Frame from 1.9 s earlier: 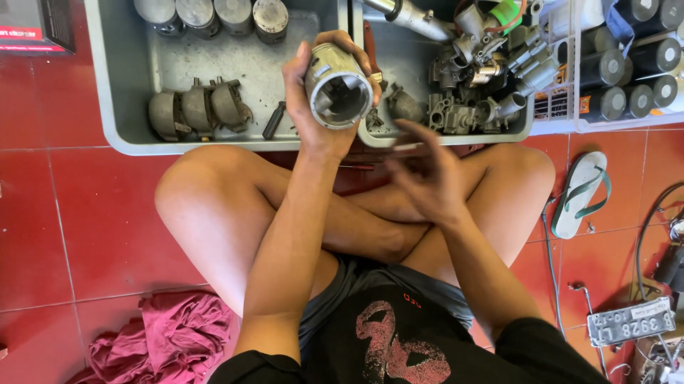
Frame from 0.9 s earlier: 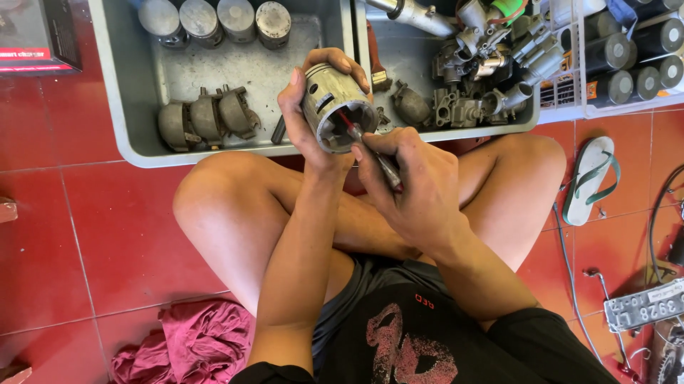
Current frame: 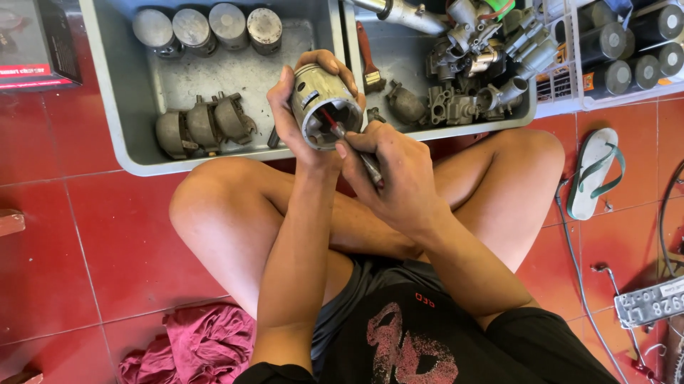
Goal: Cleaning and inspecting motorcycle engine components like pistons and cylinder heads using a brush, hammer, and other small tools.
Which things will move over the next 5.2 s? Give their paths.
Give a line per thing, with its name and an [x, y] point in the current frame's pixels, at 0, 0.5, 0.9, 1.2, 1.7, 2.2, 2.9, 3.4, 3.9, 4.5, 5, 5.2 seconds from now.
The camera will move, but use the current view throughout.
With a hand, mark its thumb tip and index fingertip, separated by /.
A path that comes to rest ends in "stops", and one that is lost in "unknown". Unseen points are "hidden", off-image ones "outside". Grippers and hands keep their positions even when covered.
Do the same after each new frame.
silver piston: [325, 107] [326, 107] [326, 113] [326, 113] [332, 113] [335, 107] [330, 115] [323, 120] [317, 120] [309, 124] [319, 119] [266, 77]
small screwdriver with clear and red handle: [358, 151] [352, 150] [363, 163] [362, 158] [367, 159] [363, 163] [388, 159] [374, 186] [366, 186] [357, 178] [377, 176] [431, 145]
left hand: [284, 73]/[326, 67] [285, 74]/[325, 66] [288, 85]/[326, 73] [287, 81]/[326, 72] [293, 83]/[329, 72] [292, 84]/[330, 68] [283, 88]/[321, 70] [277, 87]/[324, 79] [268, 87]/[316, 82] [260, 89]/[308, 85] [268, 85]/[315, 77] [216, 75]/[246, 36]
right hand: [340, 151]/[351, 144] [339, 147]/[349, 140] [347, 161]/[361, 153] [348, 155]/[360, 151] [351, 159]/[363, 151] [350, 154]/[363, 146] [369, 160]/[386, 155] [361, 190]/[367, 171] [348, 185]/[355, 170] [332, 175]/[342, 162] [347, 163]/[357, 155] [407, 150]/[424, 138]

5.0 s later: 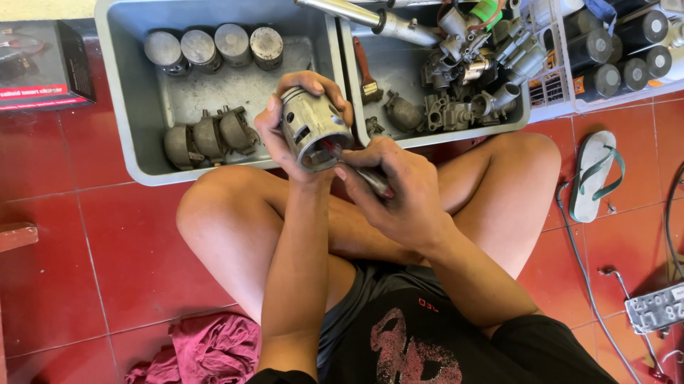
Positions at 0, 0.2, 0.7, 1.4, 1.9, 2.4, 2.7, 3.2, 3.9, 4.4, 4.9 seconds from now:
silver piston: [315, 129] [266, 93] [298, 103] [367, 144] [323, 137] [335, 109] [372, 108] [371, 112] [367, 112] [352, 105] [300, 94]
small screwdriver with clear and red handle: [367, 175] [415, 147] [357, 187] hidden hidden [373, 191] stops
wooden-handled hammer: hidden hidden hidden hidden [414, 163] [415, 179] [437, 144] [422, 139] [437, 150] [536, 190] [550, 202]
left hand: [268, 99]/[310, 92] [221, 92]/[247, 57] [307, 93]/[278, 67] [401, 136]/[377, 111] [362, 128]/[321, 100] [361, 114]/[340, 80] [386, 128]/[381, 84] [387, 128]/[380, 87] [384, 122]/[374, 86] [378, 113]/[356, 80] [338, 94]/[302, 59]
right hand: [342, 168]/[351, 161] [397, 155]/[412, 143] [366, 191]/[366, 178] [368, 178]/[368, 167] [370, 183]/[368, 168] [407, 183]/[404, 167] [439, 162]/[437, 143] [430, 157]/[431, 135] [443, 159]/[446, 135] [530, 186]/[537, 167] [479, 156]/[495, 131]

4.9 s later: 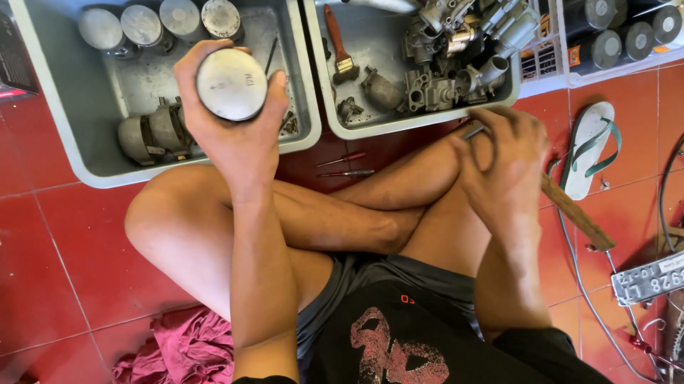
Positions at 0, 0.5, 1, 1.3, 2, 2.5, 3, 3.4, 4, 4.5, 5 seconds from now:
silver piston: [232, 85] [282, 74] [346, 79] [344, 77] [351, 87] [344, 85] [348, 87] stops
wooden-handled hammer: [540, 183] [525, 179] stops
orange-handled paintbrush: [338, 46] [330, 43] [461, 38] [417, 56] [425, 43] [409, 62] [415, 34] [403, 37] [413, 65] [421, 50] [406, 44]
left hand: [282, 81]/[225, 45] [323, 84]/[280, 41] [360, 95]/[349, 56] [364, 101]/[352, 60] [365, 105]/[353, 65] [367, 109]/[354, 68] [363, 106]/[351, 63] [363, 106]/[350, 65] [364, 108]/[355, 71] [366, 113]/[355, 71] [370, 112]/[356, 69]
right hand: [456, 140]/[472, 111] [337, 71]/[354, 64] [405, 77]/[415, 57] [369, 82]/[374, 66] [368, 76]/[374, 61] [356, 96]/[362, 79] [358, 73]/[367, 61] [349, 77]/[358, 63] [363, 110]/[365, 95] [367, 94]/[370, 81] [355, 85]/[361, 71]

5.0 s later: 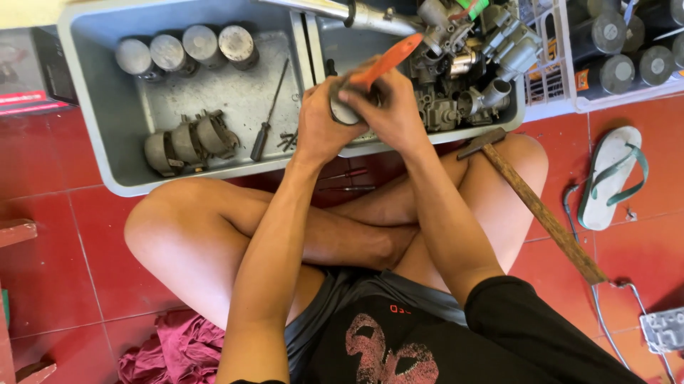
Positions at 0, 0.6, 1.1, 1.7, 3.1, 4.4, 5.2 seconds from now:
silver piston: [345, 102] [345, 101] [324, 82] [304, 84] [243, 15] [265, 43] [265, 43]
orange-handled paintbrush: [379, 67] [395, 81] [442, 60] [369, 114] outside [356, 170] [485, 67]
dark metal carburetor housing: [379, 103] [379, 103] [379, 103] [379, 103] [379, 103] [379, 103] [379, 120]
left hand: [366, 124]/[351, 84] [364, 121]/[351, 86] [347, 88]/[333, 61] [265, 57]/[286, 63] [214, 34]/[247, 54] [168, 52]/[163, 54] [373, 130]/[379, 105]
right hand: [345, 100]/[350, 87] [351, 111]/[357, 103] [392, 89]/[403, 73] [332, 121]/[340, 113] [244, 28]/outside [322, 175]/[322, 155] [467, 56]/[424, 62]

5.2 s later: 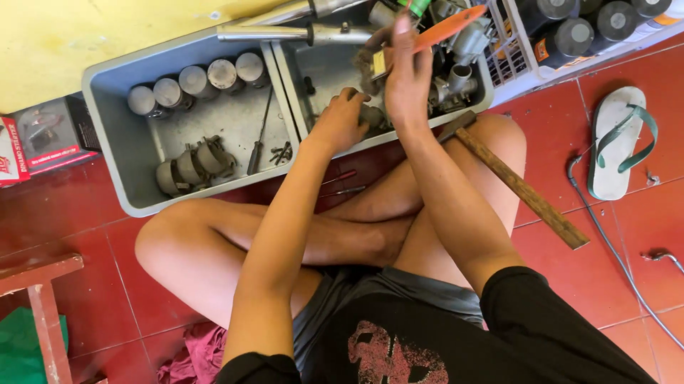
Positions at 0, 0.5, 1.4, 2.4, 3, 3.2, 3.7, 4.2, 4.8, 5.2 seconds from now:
orange-handled paintbrush: [425, 39] [434, 64] [359, 92] [399, 62] [378, 78] [389, 74] [340, 90] [341, 106] stops
dark metal carburetor housing: [370, 116] [347, 89] [299, 70] [307, 84] [309, 85] [310, 87] [304, 86] [303, 84] [299, 84] [295, 82]
left hand: [361, 125]/[364, 101] [341, 116]/[337, 87] [286, 77]/[300, 58] [304, 94]/[303, 73] [306, 97]/[302, 66] [307, 91]/[305, 72] [300, 89]/[304, 73] [285, 73]/[310, 76] [283, 74]/[309, 76] [279, 71]/[308, 72]
right hand: [402, 32]/[373, 48] [408, 48]/[409, 37] [332, 95]/[332, 73] [370, 72]/[372, 59] [356, 80]/[357, 68] [365, 82]/[357, 75] [315, 106]/[321, 111] [306, 122]/[315, 87] stops

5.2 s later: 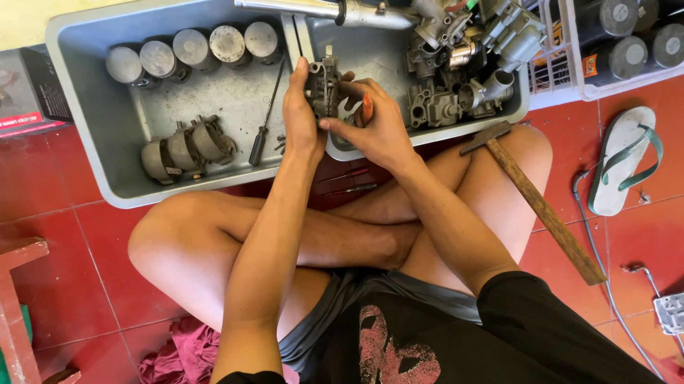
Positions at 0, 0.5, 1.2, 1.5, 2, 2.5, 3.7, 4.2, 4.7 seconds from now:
orange-handled paintbrush: [366, 110] [349, 97] [357, 113] [380, 96] [430, 77] [392, 99] [406, 82] [328, 100] [249, 82]
dark metal carburetor housing: [325, 85] [329, 93] [325, 85] [325, 89] [332, 93] [330, 93] [316, 97] [293, 91] [230, 103]
left hand: [301, 66]/[332, 67] [309, 72]/[325, 73] [301, 62]/[330, 63] [302, 64]/[328, 64] [314, 64]/[343, 71] [307, 65]/[338, 73] [293, 77]/[301, 71] [283, 94]/[277, 66] unknown
right hand: [324, 127]/[336, 90] [332, 97]/[353, 128] [321, 128]/[336, 88] [331, 118]/[345, 84] [424, 48]/[390, 43] [353, 105]/[351, 90] [379, 86]/[368, 82] [298, 122]/[301, 75] [230, 118]/[237, 81]

